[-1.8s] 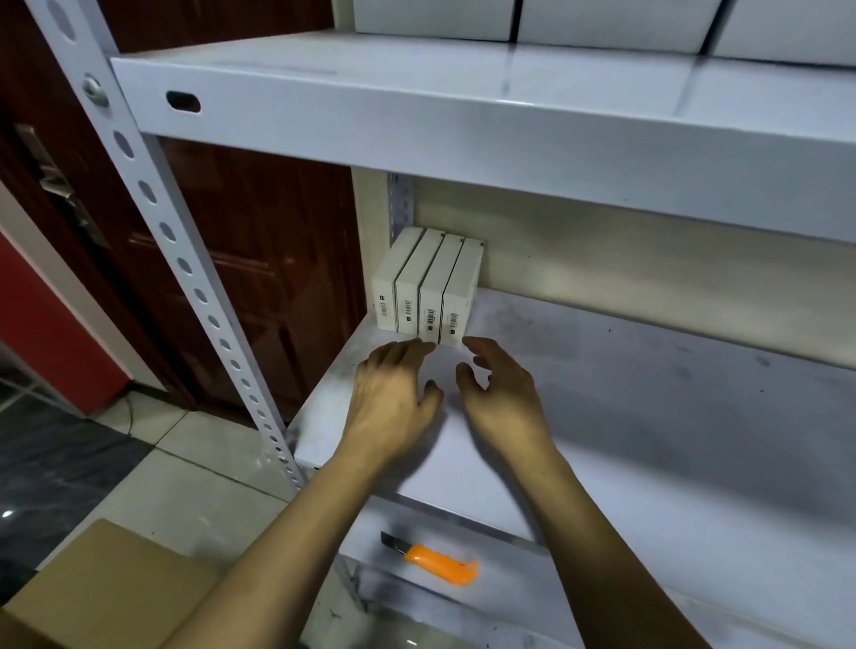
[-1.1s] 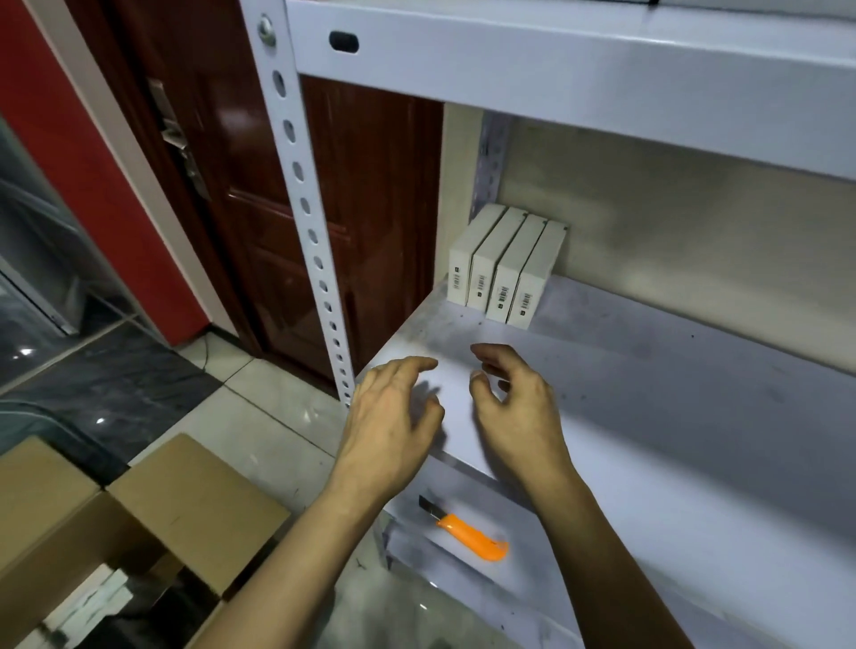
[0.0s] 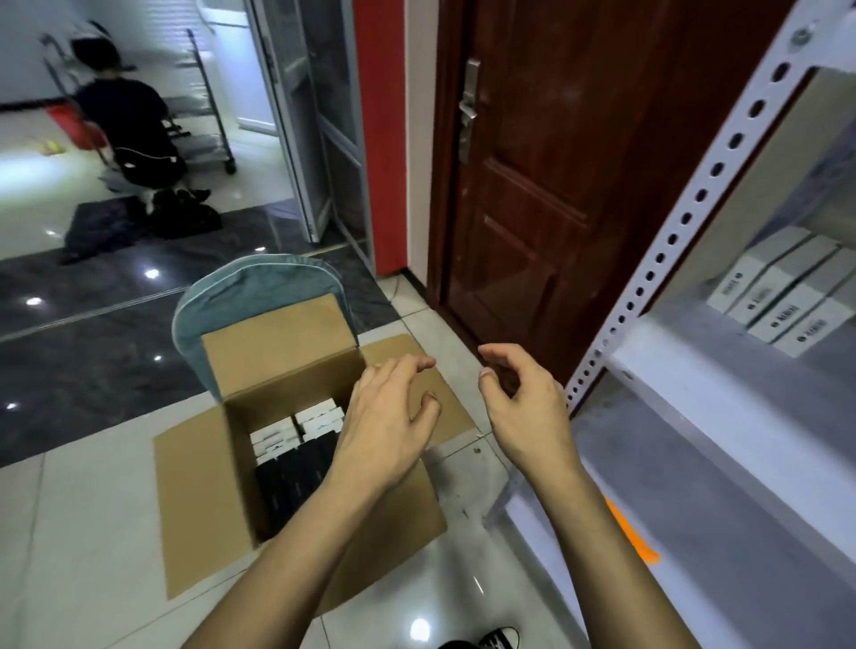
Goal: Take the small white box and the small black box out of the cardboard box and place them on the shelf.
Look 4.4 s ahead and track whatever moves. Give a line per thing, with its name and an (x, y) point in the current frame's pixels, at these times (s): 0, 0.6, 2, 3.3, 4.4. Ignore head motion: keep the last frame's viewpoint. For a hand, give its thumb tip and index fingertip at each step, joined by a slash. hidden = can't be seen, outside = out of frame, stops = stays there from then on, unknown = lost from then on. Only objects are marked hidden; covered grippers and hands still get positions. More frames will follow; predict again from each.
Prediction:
left hand: (427, 393)/(430, 357) (307, 401)/(305, 371) (290, 414)/(286, 400) (290, 441)/(280, 431) (287, 446)/(280, 435)
right hand: (482, 370)/(476, 347) (365, 369)/(355, 351) (340, 400)/(333, 395) (350, 437)/(334, 416) (351, 434)/(342, 418)

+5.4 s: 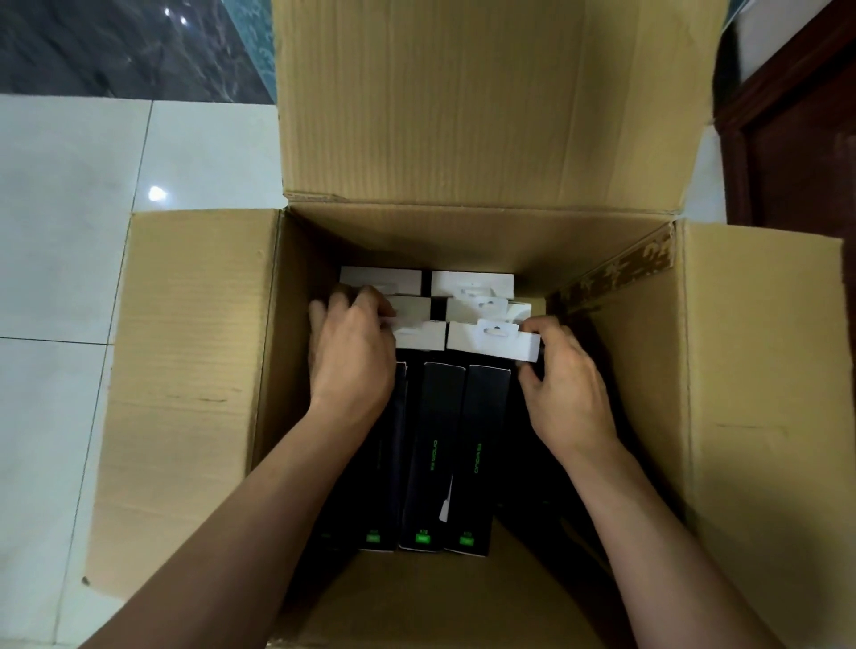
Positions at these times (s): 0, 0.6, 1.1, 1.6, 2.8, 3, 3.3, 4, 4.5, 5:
small white box: (492, 343) (528, 323) (753, 358) hidden hidden hidden hidden hidden hidden hidden
left hand: (381, 321)/(385, 308) (369, 317)/(375, 312) (371, 295)/(369, 267) unknown
right hand: (526, 367)/(521, 328) (543, 344)/(567, 300) (664, 326)/(727, 268) unknown

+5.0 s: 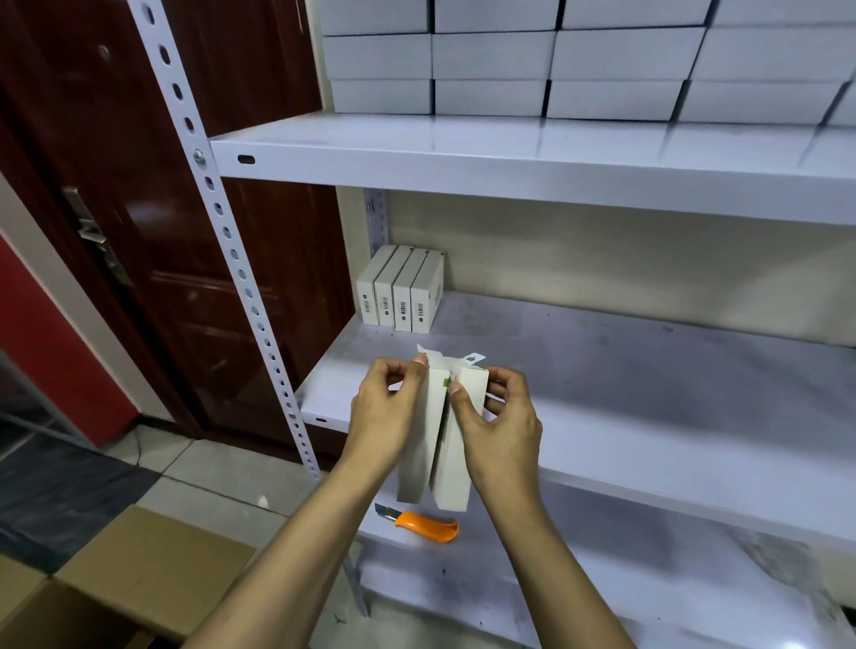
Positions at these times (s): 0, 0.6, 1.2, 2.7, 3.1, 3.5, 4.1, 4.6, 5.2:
small white box: (423, 431) (430, 394) (426, 397) (444, 337) (447, 316) (445, 295) (445, 284) (445, 277) (442, 286)
small white box: (459, 435) (458, 397) (457, 395) (451, 326) (463, 314) (461, 298) (456, 288) (456, 284) (459, 279)
left hand: (422, 357)/(419, 371) (429, 406)/(428, 368) (439, 398)/(431, 360) (446, 373)/(453, 355) (444, 352)/(453, 330) (449, 313)/(453, 301) (436, 304)/(449, 290) (438, 299)/(448, 283) (444, 315)/(448, 284)
right hand: (457, 385)/(477, 371) (461, 404)/(475, 363) (456, 403)/(471, 365) (462, 369)/(460, 342) (469, 340)/(469, 322) (467, 308)/(468, 296) (466, 295)/(468, 283) (465, 289)/(467, 277) (465, 304)/(465, 287)

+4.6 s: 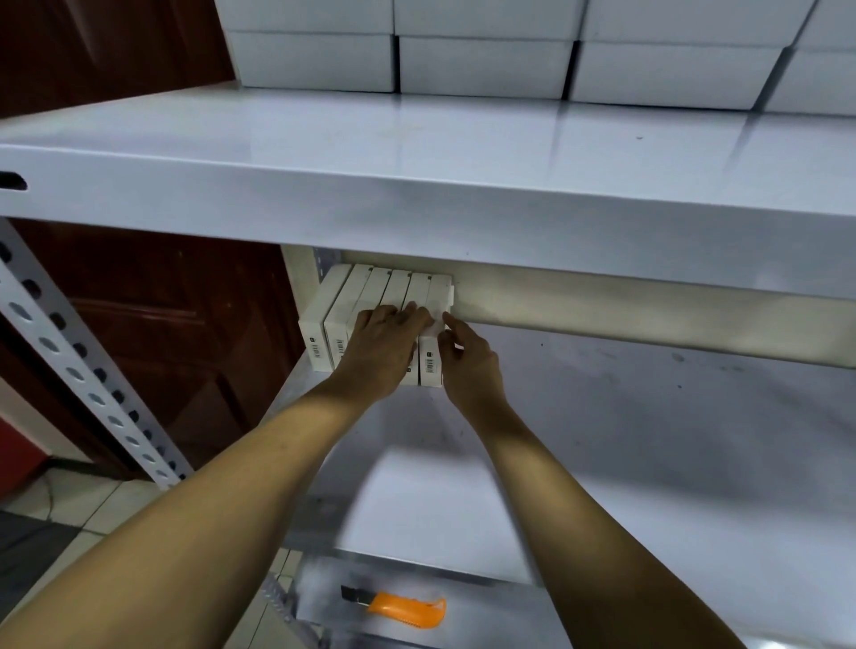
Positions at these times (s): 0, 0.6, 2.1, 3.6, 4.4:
small white box: (435, 328) (439, 322) (419, 347) hidden hidden
left hand: (411, 344)/(423, 321) (420, 366)/(424, 323) (256, 546)/(253, 500) unknown
right hand: (447, 331)/(447, 312) (448, 351)/(446, 326) (301, 488)/(285, 472) outside outside

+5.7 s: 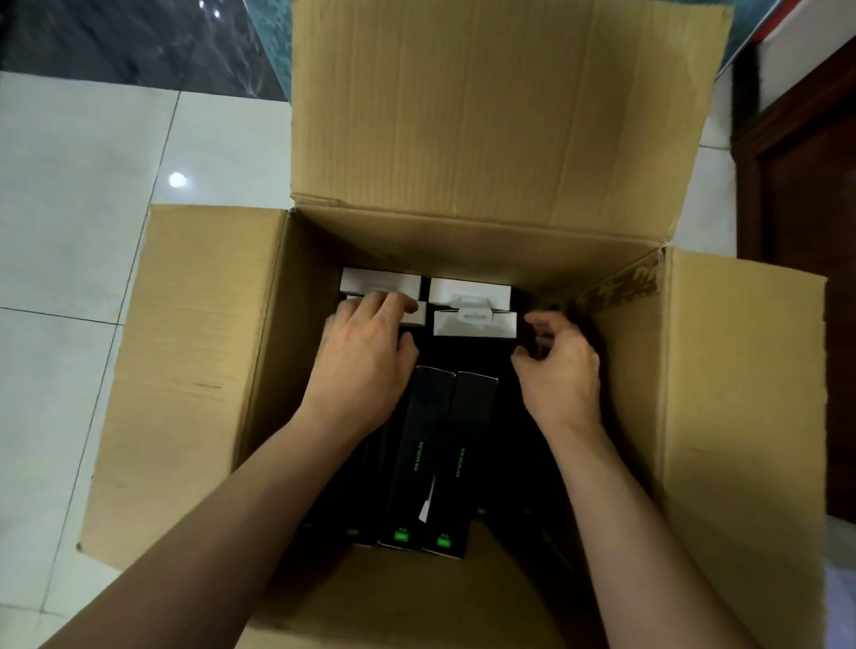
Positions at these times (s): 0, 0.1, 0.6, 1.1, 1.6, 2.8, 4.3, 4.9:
small white box: (408, 313) (408, 313) (410, 315) (410, 318) (413, 324) (417, 363) hidden hidden
small white box: (475, 324) (475, 324) (471, 334) (477, 328) (488, 330) (588, 327) hidden hidden
left hand: (408, 328)/(411, 299) (405, 323)/(409, 292) (392, 329)/(404, 289) (386, 320)/(398, 289) (392, 325)/(403, 289) (369, 398)/(360, 318) unknown
right hand: (520, 350)/(527, 318) (516, 349)/(525, 315) (501, 352)/(511, 320) (503, 349)/(507, 322) (512, 349)/(518, 323) (625, 375)/(678, 298) unknown

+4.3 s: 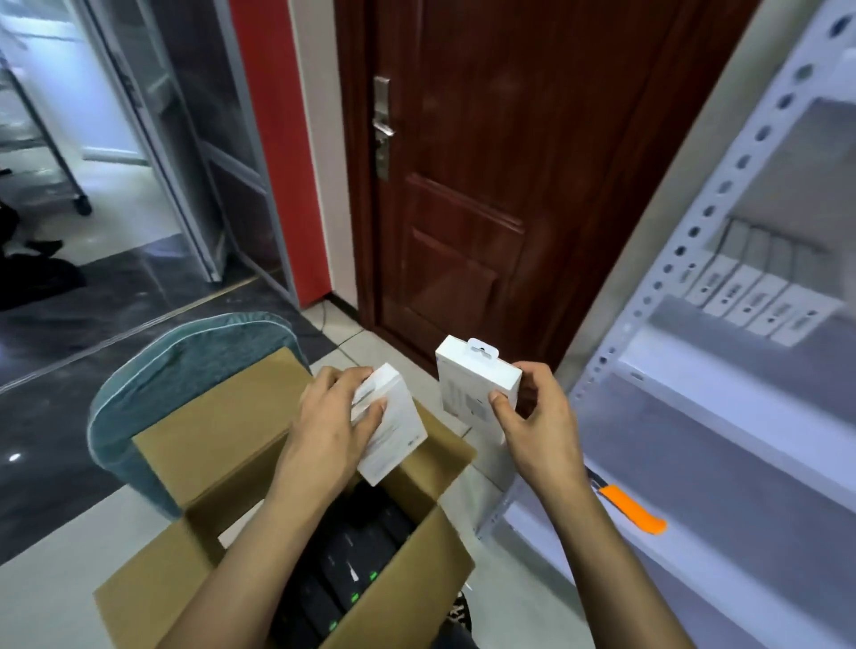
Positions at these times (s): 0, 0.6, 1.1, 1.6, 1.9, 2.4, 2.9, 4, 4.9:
small white box: (389, 422) (538, 424) (720, 436) outside outside outside outside outside outside
small white box: (476, 387) (640, 430) (834, 462) outside outside outside outside outside outside
left hand: (381, 397)/(373, 367) (543, 397)/(535, 351) (721, 404)/(720, 363) outside outside outside outside outside outside
right hand: (497, 393)/(512, 368) (672, 436)/(693, 415) outside outside outside outside outside outside outside

